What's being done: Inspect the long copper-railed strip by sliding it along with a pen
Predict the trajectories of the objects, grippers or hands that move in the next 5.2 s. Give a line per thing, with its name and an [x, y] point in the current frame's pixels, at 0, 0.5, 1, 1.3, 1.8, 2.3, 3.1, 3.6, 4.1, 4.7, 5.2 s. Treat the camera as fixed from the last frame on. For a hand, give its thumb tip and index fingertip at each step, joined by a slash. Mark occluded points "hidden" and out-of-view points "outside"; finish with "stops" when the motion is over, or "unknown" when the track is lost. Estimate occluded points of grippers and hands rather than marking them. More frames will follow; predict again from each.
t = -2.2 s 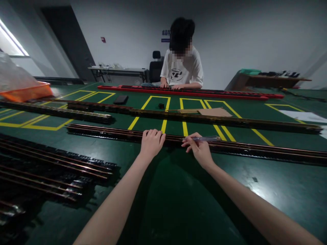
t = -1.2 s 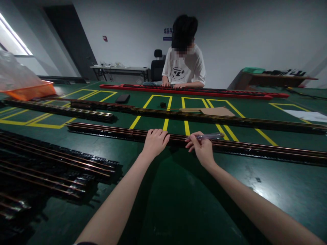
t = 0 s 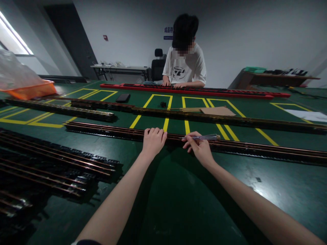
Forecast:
clear purple pen: [202, 137] [202, 138] [206, 137] [209, 137] [210, 137] [210, 137] [210, 136] [211, 140] [219, 140] stops
left hand: [166, 133]/[164, 134] [169, 134]/[169, 133] [170, 135]/[170, 134] [170, 135]/[170, 134] [170, 135]/[169, 133] [170, 135]/[169, 134] [170, 135]/[169, 134] [175, 136]/[173, 132] [179, 142]/[179, 134] stops
right hand: [186, 136]/[186, 139] [186, 136]/[187, 138] [190, 135]/[191, 138] [194, 134]/[194, 138] [194, 134]/[195, 138] [194, 134]/[195, 138] [195, 134]/[195, 138] [197, 138]/[196, 140] [202, 136]/[200, 141] [201, 136]/[200, 140] [201, 136]/[202, 139]

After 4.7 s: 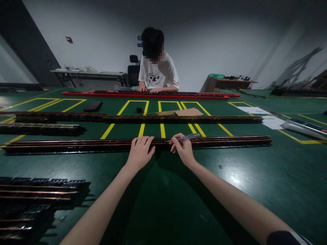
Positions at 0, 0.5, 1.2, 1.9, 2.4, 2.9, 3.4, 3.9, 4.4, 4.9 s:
long black strip with copper rails: [146, 144] [146, 144] [147, 144] [146, 145] [140, 145] [141, 145] [141, 144] [138, 145] stops
clear purple pen: [185, 138] [186, 137] [192, 137] [190, 137] [183, 140] [186, 139] [186, 139] [182, 141] [185, 139] [191, 139]
left hand: [154, 146]/[154, 138] [154, 146]/[154, 138] [154, 146]/[154, 138] [153, 145]/[152, 139] [150, 144]/[146, 139] [151, 146]/[152, 138] stops
right hand: [171, 137]/[172, 141] [171, 137]/[174, 139] [179, 135]/[179, 140] [176, 136]/[177, 141] [170, 140]/[171, 142] [172, 138]/[173, 141] [172, 138]/[174, 142] [169, 140]/[170, 143] [171, 138]/[172, 141] [178, 136]/[178, 140]

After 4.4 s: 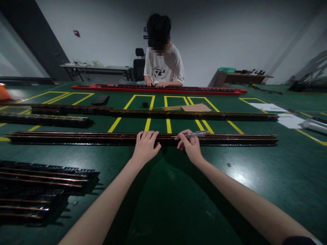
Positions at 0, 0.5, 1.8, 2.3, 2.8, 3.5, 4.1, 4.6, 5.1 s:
long black strip with copper rails: [144, 139] [144, 139] [140, 139] [138, 139] [139, 139] [134, 139] [134, 139] [133, 139] [129, 139]
right hand: [178, 133]/[179, 137] [186, 132]/[185, 136] [175, 135]/[175, 138] [181, 133]/[181, 136] [184, 133]/[184, 136] [176, 135]/[177, 138] [183, 133]/[182, 136] [181, 133]/[181, 136] [177, 135]/[178, 137]

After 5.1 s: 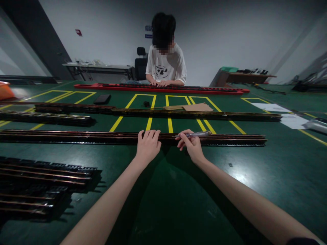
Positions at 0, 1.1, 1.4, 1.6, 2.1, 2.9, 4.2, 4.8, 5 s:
long black strip with copper rails: [131, 138] [128, 138] [128, 138] [128, 138] [128, 138] [125, 138] [121, 138] [118, 138] [117, 138]

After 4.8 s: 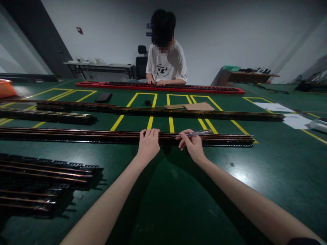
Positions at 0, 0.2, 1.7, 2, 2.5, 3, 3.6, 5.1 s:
long black strip with copper rails: [120, 137] [118, 137] [116, 137] [116, 137] [116, 137] [113, 137] [112, 137] [109, 137]

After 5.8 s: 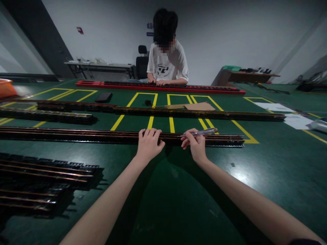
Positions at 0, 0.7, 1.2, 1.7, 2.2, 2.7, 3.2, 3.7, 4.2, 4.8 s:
long black strip with copper rails: [109, 137] [106, 137] [102, 137] [101, 136] [100, 136] [100, 136] [99, 137] [98, 136] [94, 136] [91, 136]

